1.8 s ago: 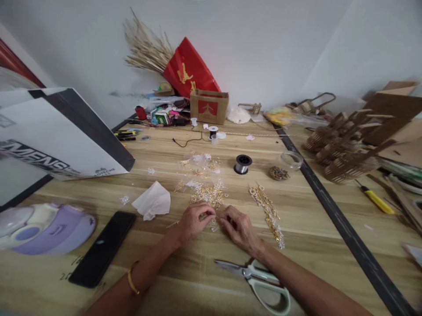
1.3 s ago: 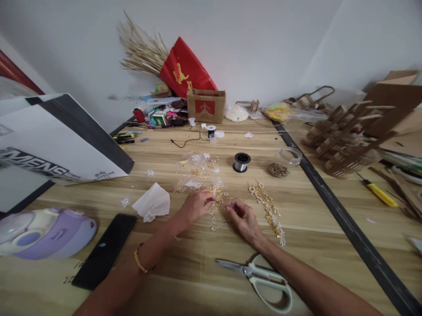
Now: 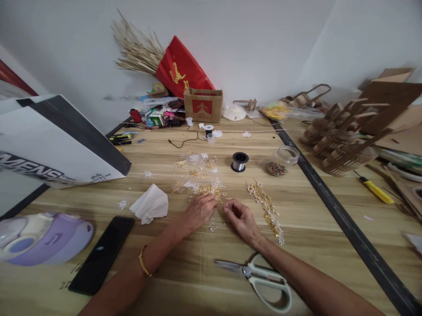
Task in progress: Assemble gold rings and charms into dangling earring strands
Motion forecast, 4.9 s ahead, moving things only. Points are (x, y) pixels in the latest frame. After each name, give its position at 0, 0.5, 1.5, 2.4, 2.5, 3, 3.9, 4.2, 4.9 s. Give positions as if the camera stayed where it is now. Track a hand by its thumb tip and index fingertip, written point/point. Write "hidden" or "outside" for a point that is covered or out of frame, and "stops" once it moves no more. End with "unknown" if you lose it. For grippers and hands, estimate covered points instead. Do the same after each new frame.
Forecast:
left hand: (215, 207)/(215, 211) (212, 214)/(212, 214) (212, 217)/(213, 218) (212, 218)/(213, 219) (212, 218)/(213, 219) (213, 218)/(214, 221) stops
right hand: (225, 209)/(225, 212) (221, 217)/(222, 221) (221, 222)/(221, 225) (220, 222)/(222, 226) (220, 223)/(222, 226) (219, 222)/(221, 226) (217, 220)/(216, 223) stops

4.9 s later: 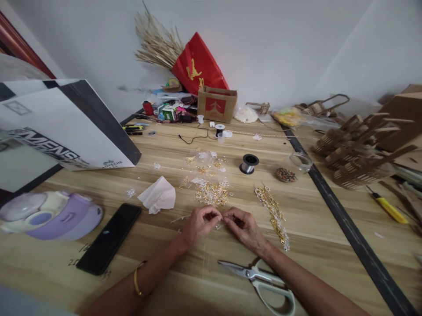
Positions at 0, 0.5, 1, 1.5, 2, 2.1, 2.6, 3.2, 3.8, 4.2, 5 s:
left hand: (220, 217)/(222, 221) (221, 219)/(223, 223) (221, 219)/(223, 218) (223, 222)/(221, 226) (222, 221)/(219, 225) (221, 220)/(219, 223) (219, 219)/(218, 223) (217, 219)/(216, 223) (208, 194)/(207, 198) (212, 201)/(213, 205) (210, 199)/(212, 201)
right hand: (225, 219)/(223, 222) (225, 220)/(224, 223) (224, 220)/(224, 224) (231, 211)/(230, 223) (236, 209)/(231, 216) (229, 220)/(226, 217) (224, 222)/(222, 224) (224, 223)/(220, 224) (227, 220)/(223, 224) (229, 214)/(228, 218) (229, 212)/(230, 217)

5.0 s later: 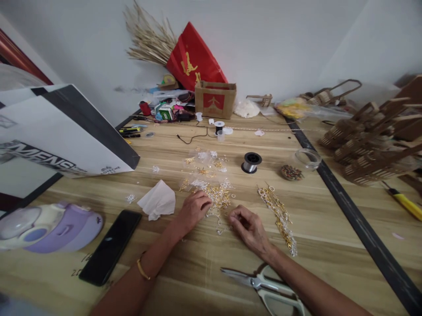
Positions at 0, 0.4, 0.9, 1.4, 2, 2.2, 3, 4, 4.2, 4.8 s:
left hand: (211, 203)/(213, 206) (212, 204)/(213, 208) (212, 203)/(213, 205) (221, 210)/(220, 213) (225, 213)/(223, 219) (220, 206)/(219, 210) (224, 211)/(222, 215) (226, 215)/(225, 218) (226, 216)/(226, 218) (228, 217)/(228, 220)

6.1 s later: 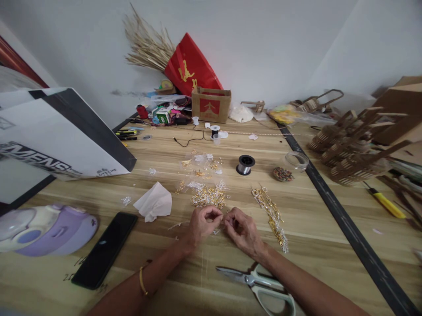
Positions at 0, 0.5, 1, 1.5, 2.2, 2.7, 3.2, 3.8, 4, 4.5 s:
left hand: (222, 218)/(223, 219) (222, 217)/(223, 220) (221, 217)/(223, 219) (222, 217)/(222, 219) (222, 216)/(219, 216) (223, 218)/(221, 212) (220, 215)/(219, 210) (220, 214)/(221, 211) (220, 213)/(222, 210) (204, 203)/(205, 204)
right hand: (226, 223)/(227, 226) (226, 222)/(226, 225) (226, 220)/(226, 224) (225, 220)/(226, 223) (231, 215)/(226, 215) (224, 224)/(224, 217) (227, 221)/(226, 218) (225, 219)/(224, 222) (228, 217)/(226, 220) (230, 214)/(228, 213)

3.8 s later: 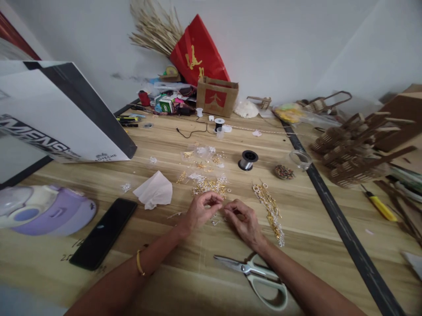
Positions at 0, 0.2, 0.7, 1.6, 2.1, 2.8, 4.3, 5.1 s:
left hand: (222, 206)/(223, 203) (222, 204)/(224, 202) (206, 194)/(207, 194) (207, 197)/(206, 202) (206, 195)/(207, 197) (207, 195)/(208, 194) (220, 220)/(220, 223) (226, 219)/(224, 222)
right hand: (227, 211)/(225, 213) (230, 209)/(228, 211) (232, 206)/(230, 205) (233, 203)/(232, 207) (233, 204)/(231, 206) (231, 204)/(231, 208) (233, 201)/(233, 206) (233, 201)/(233, 205)

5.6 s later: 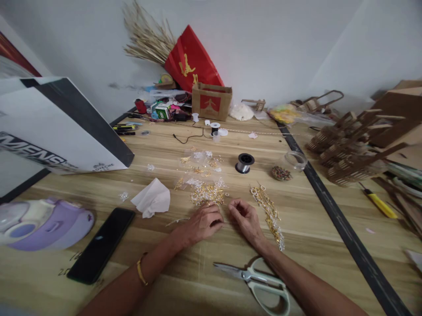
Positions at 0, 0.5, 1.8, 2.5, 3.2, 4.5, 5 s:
left hand: (224, 224)/(222, 227) (203, 199)/(209, 195) (206, 203)/(211, 199) (206, 199)/(206, 203) (207, 200)/(209, 202) (203, 202)/(204, 203) (204, 201)/(210, 201)

